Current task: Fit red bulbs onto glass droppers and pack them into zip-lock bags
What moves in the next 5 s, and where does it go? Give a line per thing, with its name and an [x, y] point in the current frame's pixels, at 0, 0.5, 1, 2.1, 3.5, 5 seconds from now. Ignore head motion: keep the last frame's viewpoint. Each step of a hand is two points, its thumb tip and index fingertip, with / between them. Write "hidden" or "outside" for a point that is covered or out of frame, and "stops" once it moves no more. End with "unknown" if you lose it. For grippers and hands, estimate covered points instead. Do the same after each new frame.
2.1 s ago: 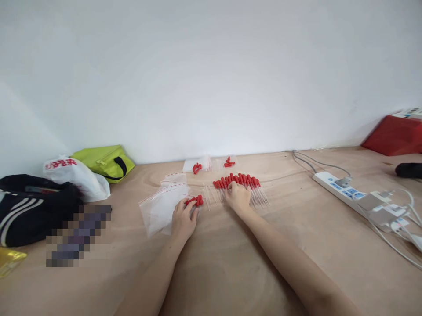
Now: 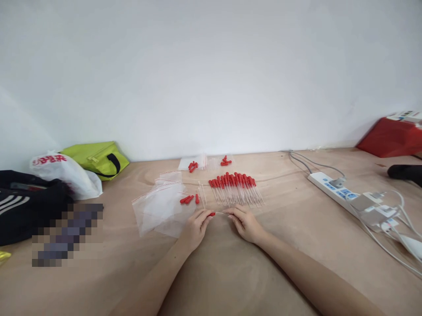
red rubber bulb: [212, 214] [215, 224] [214, 226] [211, 183] [208, 186] [208, 186]
glass dropper tube: [222, 213] [224, 222] [222, 223] [214, 194] hidden hidden
red rubber bulb: [184, 201] [184, 201] [184, 201] [184, 201] [193, 202] [211, 216]
glass dropper tube: [205, 194] [205, 194] [205, 194] [205, 194] [209, 200] [222, 217]
left hand: [211, 216]/[216, 214] [217, 224]/[219, 225] [218, 225]/[218, 229] [197, 209]/[196, 199] [194, 206]/[195, 199] [212, 216]/[215, 216]
right hand: [231, 216]/[223, 214] [230, 218]/[222, 219] [226, 222]/[223, 226] [215, 193]/[213, 190] [213, 201]/[215, 201] [230, 217]/[231, 220]

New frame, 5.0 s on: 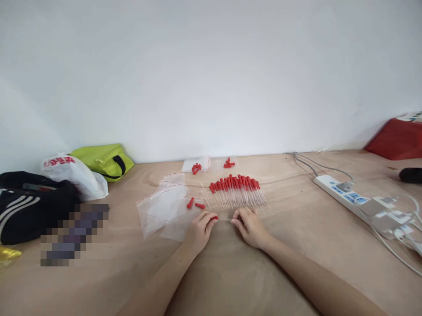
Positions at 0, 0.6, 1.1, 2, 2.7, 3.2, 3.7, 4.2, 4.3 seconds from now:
red rubber bulb: [214, 219] [218, 223] [220, 227] [217, 218] [254, 184] stops
glass dropper tube: [226, 219] [227, 222] [229, 227] [226, 222] [259, 197] [263, 199] stops
red rubber bulb: [200, 205] [200, 205] [200, 205] [200, 205] [200, 205] [200, 206] [193, 201] [203, 210] [214, 215]
glass dropper tube: [211, 201] [211, 201] [211, 201] [211, 201] [211, 201] [211, 201] [207, 197] [230, 204] [238, 212]
left hand: [215, 219]/[219, 218] [217, 222]/[222, 224] [222, 228]/[223, 231] [213, 219]/[216, 214] [195, 208]/[198, 202] [198, 207]/[200, 206] [191, 203]/[191, 198] [205, 210]/[205, 208] [214, 216]/[216, 209]
right hand: [234, 219]/[234, 223] [232, 219]/[234, 225] [235, 223]/[236, 228] [231, 221]/[231, 225] [254, 186]/[255, 189] [227, 200]/[227, 203] [212, 199]/[212, 198] [240, 214]/[231, 208] [246, 217]/[239, 216]

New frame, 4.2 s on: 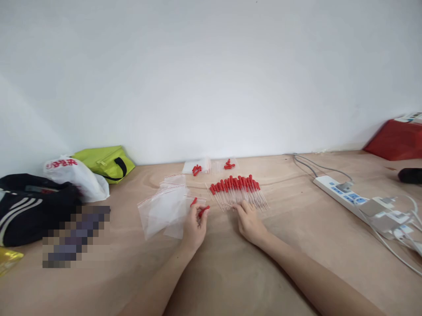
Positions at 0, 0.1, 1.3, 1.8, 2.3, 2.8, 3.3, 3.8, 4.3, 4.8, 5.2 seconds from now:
red rubber bulb: [204, 211] [214, 216] [221, 228] [221, 231] [218, 215] [222, 191] hidden hidden hidden hidden hidden
glass dropper tube: [231, 205] [239, 213] [230, 226] [229, 230] [228, 219] [225, 200] hidden hidden hidden hidden hidden
red rubber bulb: [194, 202] [194, 202] [194, 202] [194, 202] [194, 202] [195, 201] [198, 202] [194, 202] [215, 213] [218, 216] [221, 219]
glass dropper tube: [205, 198] [205, 198] [205, 198] [205, 198] [205, 198] [205, 198] [205, 198] [205, 191] [232, 224] [228, 222] [229, 220]
left hand: [206, 211]/[206, 209] [215, 217]/[217, 210] [225, 229]/[226, 232] [226, 232]/[226, 234] [212, 216]/[213, 212] [197, 209]/[199, 202] [198, 209]/[203, 205] [192, 206]/[195, 205] [212, 215]/[216, 213] [215, 219]/[219, 217] [218, 222]/[223, 220]
right hand: [241, 215]/[231, 210] [247, 218]/[240, 217] [236, 225]/[233, 229] [232, 229]/[232, 236] [233, 220]/[230, 221] [223, 198]/[222, 197] [212, 196]/[214, 197] [214, 196]/[213, 197] [243, 221]/[245, 221] [232, 222]/[235, 224] [232, 220]/[234, 223]

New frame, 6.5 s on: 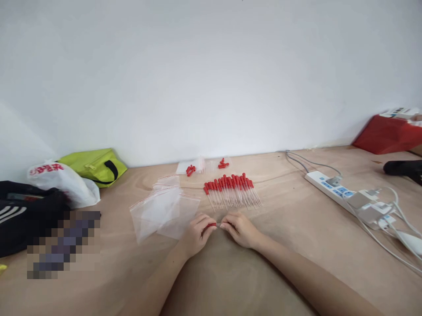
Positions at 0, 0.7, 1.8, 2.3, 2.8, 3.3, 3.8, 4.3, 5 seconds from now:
red rubber bulb: [212, 226] [220, 189] hidden hidden hidden hidden hidden hidden hidden
glass dropper tube: [220, 226] [222, 198] hidden hidden hidden hidden hidden hidden hidden
clear zip-lock bag: [179, 219] [180, 215] [186, 237] [212, 241] [210, 239] [209, 240] [216, 241] [221, 240] [219, 242]
left hand: [214, 226]/[216, 227] [199, 217]/[194, 207] [204, 253]/[206, 232] [217, 243]/[225, 231] [218, 248]/[224, 223] [216, 244]/[221, 223] [206, 235]/[217, 224] [216, 245]/[220, 225] [214, 246]/[219, 230]
right hand: [222, 225]/[222, 230] [219, 191]/[219, 192] [240, 235]/[232, 223] [237, 236]/[227, 231] [237, 270]/[223, 244] [235, 272]/[219, 241] [237, 271]/[223, 251] [238, 211]/[240, 215] [237, 170]/[237, 173]

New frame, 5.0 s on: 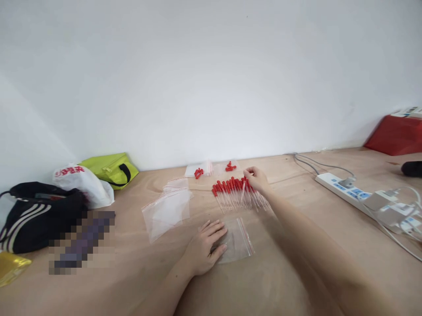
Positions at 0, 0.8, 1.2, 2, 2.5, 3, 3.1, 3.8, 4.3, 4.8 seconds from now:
clear zip-lock bag: [231, 241] [228, 235] [226, 238] [230, 236] [233, 234] [235, 230] stops
glass dropper with red bulb: [245, 183] [248, 221] [236, 241] [243, 240] stops
glass dropper with red bulb: hidden hidden hidden [249, 184] [271, 202] [263, 207] [257, 212] [238, 223] stops
glass dropper with red bulb: hidden hidden hidden hidden hidden hidden hidden hidden [245, 186] [252, 180]
left hand: [225, 247]/[229, 231] [227, 249]/[230, 226] [228, 248]/[232, 229] [220, 244]/[218, 242] [225, 246]/[230, 232] [227, 243]/[228, 224] [227, 243]/[228, 223] [227, 243]/[223, 233] stops
right hand: [245, 171]/[245, 174] [253, 216]/[252, 216] [239, 240]/[240, 241] [248, 186]/[247, 179] [264, 204]/[270, 192] [262, 208]/[264, 203] [258, 211]/[258, 208] [247, 220]/[245, 221] [242, 189]/[241, 186] [249, 187]/[251, 175]

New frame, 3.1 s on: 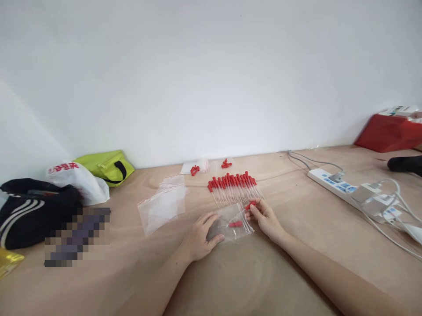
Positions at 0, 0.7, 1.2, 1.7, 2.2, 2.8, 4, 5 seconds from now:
glass dropper with red bulb: [250, 206] [232, 217] stops
glass dropper with red bulb: hidden hidden [239, 182] [246, 176] [264, 198] [247, 205] [232, 215] [232, 215]
glass dropper with red bulb: hidden hidden hidden hidden hidden hidden [251, 181] [266, 197]
left hand: [221, 236]/[222, 217] [221, 236]/[217, 227] [220, 235]/[216, 227] [217, 235]/[217, 228] [218, 233]/[219, 226] [213, 236]/[217, 217] [213, 236]/[222, 226] [213, 235]/[221, 225]
right hand: [250, 205]/[251, 203] [240, 214]/[238, 215] [237, 185]/[236, 182] [243, 183]/[245, 171] [257, 196]/[267, 186] [247, 204]/[248, 201] [247, 192]/[245, 190] [258, 197]/[266, 191]

